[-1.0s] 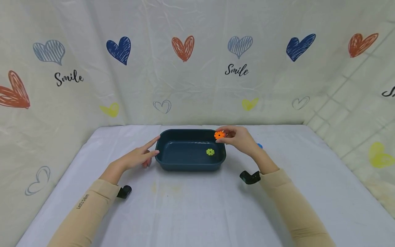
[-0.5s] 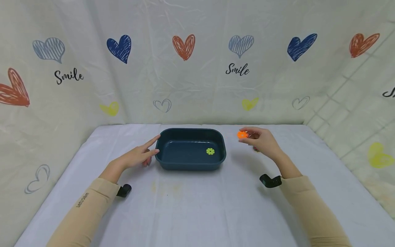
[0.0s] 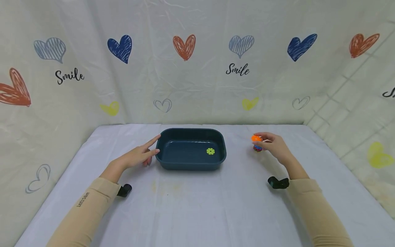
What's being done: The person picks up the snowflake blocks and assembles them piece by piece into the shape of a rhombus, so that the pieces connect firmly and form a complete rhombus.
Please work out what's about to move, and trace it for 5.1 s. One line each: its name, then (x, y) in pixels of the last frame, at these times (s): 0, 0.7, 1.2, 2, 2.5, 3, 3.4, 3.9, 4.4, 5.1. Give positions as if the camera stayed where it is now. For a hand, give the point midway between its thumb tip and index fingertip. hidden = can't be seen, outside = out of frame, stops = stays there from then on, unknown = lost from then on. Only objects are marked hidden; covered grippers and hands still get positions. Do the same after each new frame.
lime green snowflake block: (210, 151) (210, 151) (210, 151) (210, 151) (210, 151) (210, 151) (210, 151) (210, 151) (209, 151) (202, 149)
right hand: (260, 139) (263, 144) (261, 145) (262, 145) (266, 143) (259, 132) (229, 135) (211, 148) (214, 150) (205, 150)

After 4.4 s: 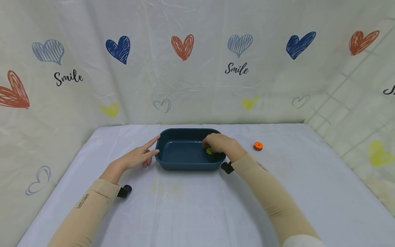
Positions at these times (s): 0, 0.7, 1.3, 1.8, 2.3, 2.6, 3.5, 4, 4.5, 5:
lime green snowflake block: (209, 151) (202, 149) (200, 151) (197, 149) (198, 148) (198, 148) (199, 139) (214, 134) (239, 131) (257, 134)
right hand: (214, 150) (205, 150) (204, 151) (202, 150) (200, 150) (201, 150) (202, 142) (217, 137) (242, 133) (259, 135)

